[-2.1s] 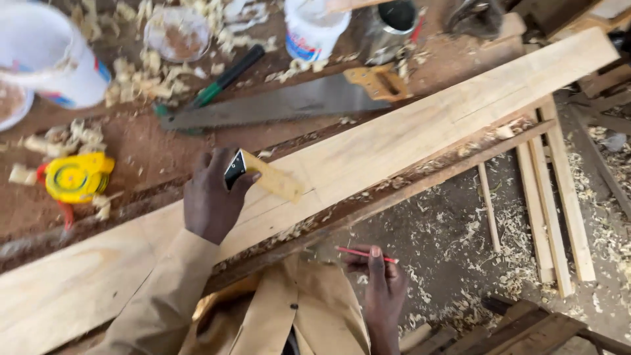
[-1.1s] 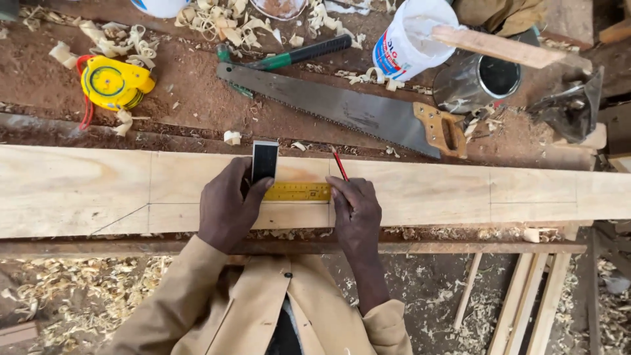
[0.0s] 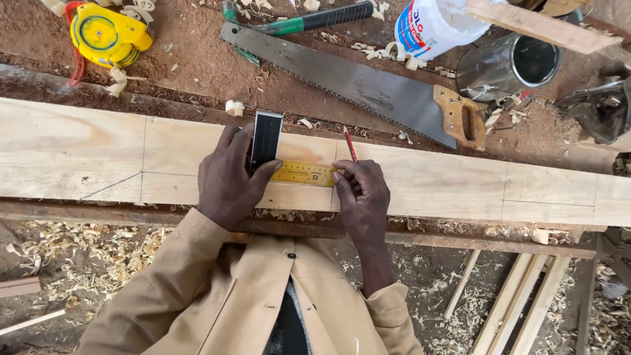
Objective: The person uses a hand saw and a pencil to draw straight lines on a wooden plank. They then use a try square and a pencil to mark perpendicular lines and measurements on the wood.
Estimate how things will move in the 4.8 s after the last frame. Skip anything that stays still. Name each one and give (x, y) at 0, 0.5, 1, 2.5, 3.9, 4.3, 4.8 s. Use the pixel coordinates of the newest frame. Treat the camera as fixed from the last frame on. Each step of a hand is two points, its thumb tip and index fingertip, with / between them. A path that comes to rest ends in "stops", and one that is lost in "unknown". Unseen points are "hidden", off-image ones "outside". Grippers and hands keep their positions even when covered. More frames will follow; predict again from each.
try square with yellow blade: (284, 166) (284, 166) (284, 166) (288, 171) (325, 216) stops
red pencil: (351, 148) (351, 189) (330, 199) (405, 195) (385, 155) (390, 153) (378, 153)
left hand: (280, 164)/(256, 127) (282, 163)/(257, 126) (283, 162)/(259, 126) (283, 175)/(253, 158) (312, 223)/(311, 227) (314, 226)/(312, 221) (310, 226)/(310, 221)
right hand: (335, 171)/(334, 162) (359, 189)/(337, 181) (314, 192)/(311, 186) (392, 188)/(386, 179) (362, 161)/(356, 157) (366, 160)/(360, 157) (360, 163)/(355, 162)

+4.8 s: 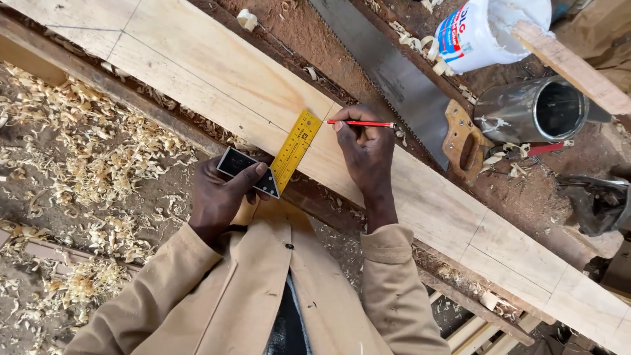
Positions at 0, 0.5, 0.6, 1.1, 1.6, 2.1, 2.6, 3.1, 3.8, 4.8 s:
red pencil: (360, 123) (360, 125) (362, 122) (364, 122) (367, 124) (348, 140) (344, 140) (346, 140) (359, 130) (361, 131)
right hand: (338, 125)/(334, 123) (338, 123)/(333, 121) (339, 123)/(334, 121) (341, 121)/(336, 120) (343, 121)/(339, 121) (323, 145)/(320, 141) (323, 144)/(319, 140) (324, 146)/(320, 143) (337, 131)/(333, 129) (336, 131)/(334, 129)

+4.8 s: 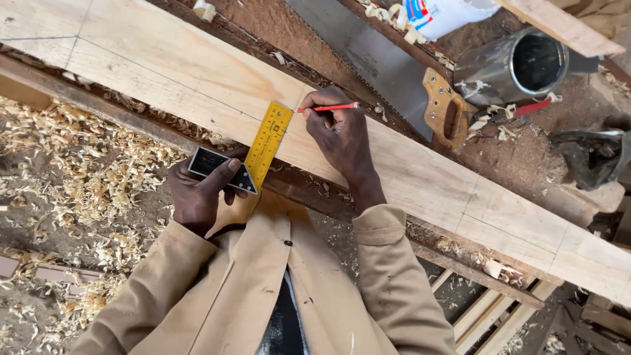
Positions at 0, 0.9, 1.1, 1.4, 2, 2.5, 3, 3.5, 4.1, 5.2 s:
try square with yellow blade: (256, 158) (254, 163) (281, 174) (343, 209) (481, 248) (482, 249) (482, 251) (478, 250) (471, 241) (496, 218)
red pencil: (328, 107) (417, 136) (478, 163) (519, 183) (551, 207) (547, 204) (527, 198) (521, 197) (569, 223) (538, 245)
left hand: (235, 162)/(239, 151) (235, 163)/(234, 164) (265, 178)/(264, 166) (329, 216)/(324, 204) (481, 250)/(460, 248) (479, 252)/(465, 251) (483, 250)/(465, 243) (480, 250)/(458, 243) (473, 240)/(448, 221) (510, 193)/(515, 167)
right hand: (304, 111)/(301, 108) (394, 137)/(389, 135) (458, 166)/(452, 166) (498, 184)/(490, 184) (536, 215)/(526, 211) (531, 212)/(523, 210) (511, 204)/(507, 206) (505, 202)/(503, 205) (552, 213)/(541, 203) (522, 227)/(526, 220)

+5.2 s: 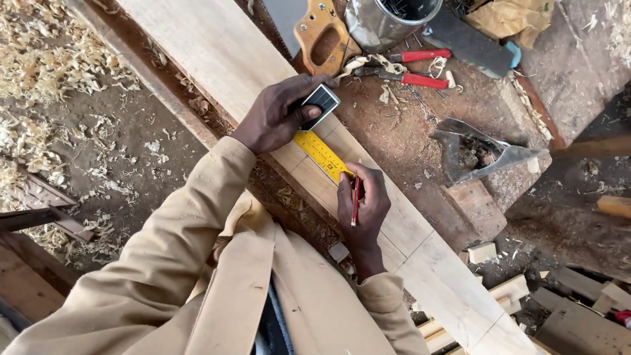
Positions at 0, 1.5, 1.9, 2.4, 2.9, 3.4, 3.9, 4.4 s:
try square with yellow blade: (312, 142) (311, 144) (308, 143) (310, 143) (309, 144) (302, 158) (315, 178) (318, 165)
red pencil: (355, 200) (356, 202) (371, 212) (361, 209) (358, 210) (362, 217) (354, 211) (395, 212)
left hand: (325, 107)/(337, 76) (319, 104)/(331, 76) (318, 105)/(331, 75) (318, 105)/(331, 76) (319, 104)/(331, 74) (271, 154)/(247, 143) (316, 215)/(315, 181) (324, 200)/(318, 171)
right hand: (346, 174)/(350, 165) (350, 175)/(353, 166) (355, 195)/(353, 189) (348, 194)/(347, 190) (347, 193)/(345, 190) (351, 195)/(345, 175) (344, 203)/(338, 174) (380, 192)/(373, 176)

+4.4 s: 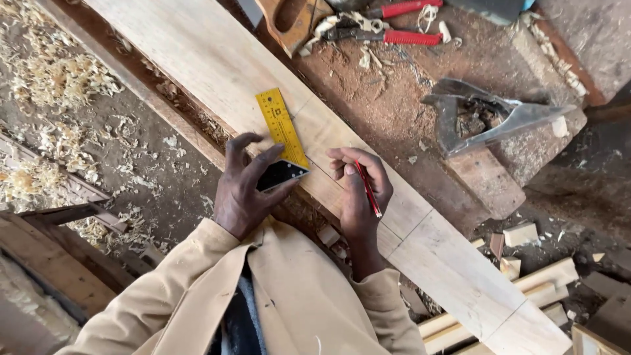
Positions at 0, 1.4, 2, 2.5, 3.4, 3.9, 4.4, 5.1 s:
try square with yellow blade: (285, 141) (291, 135) (290, 139) (288, 134) (287, 134) (288, 135) (286, 134) (192, 144)
red pencil: (368, 188) (373, 171) (344, 130) (323, 112) (337, 150) (331, 138) (329, 122) (387, 149)
left hand: (296, 179)/(285, 147) (301, 174)/(295, 149) (301, 174)/(293, 152) (300, 173)/(291, 151) (300, 170)/(291, 150) (301, 174)/(292, 151) (299, 174)/(291, 154) (224, 173)/(192, 154)
right hand: (349, 166)/(342, 149) (357, 159)/(348, 148) (325, 125)/(325, 122) (306, 109)/(304, 106) (320, 149)/(318, 146) (316, 141)/(314, 137) (310, 125)/(307, 125) (370, 135)/(362, 123)

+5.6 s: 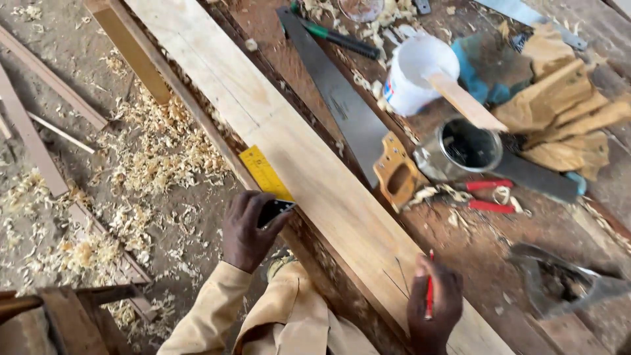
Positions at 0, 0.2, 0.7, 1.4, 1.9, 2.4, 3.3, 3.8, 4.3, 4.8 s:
try square with yellow blade: (270, 184) (228, 138) (207, 115) (258, 93) (259, 100) stops
red pencil: (430, 286) (344, 212) (350, 210) (335, 214) (252, 139) (236, 148) (269, 131) (272, 126) stops
long pale wooden plank: (263, 122) (273, 132) (288, 164) (289, 174) (283, 150) stops
left hand: (292, 215)/(272, 198) (247, 166)/(228, 150) (217, 143)/(204, 124) (234, 106)/(247, 99) (231, 108)/(247, 101) (228, 107)/(254, 106) (228, 106)/(254, 102) (230, 105)/(253, 101) stops
right hand: (415, 269)/(419, 255) (310, 230)/(354, 184) (303, 231)/(357, 183) (302, 220)/(349, 194) (230, 122)/(278, 132) (240, 138)/(260, 139) (272, 119)/(276, 121) stops

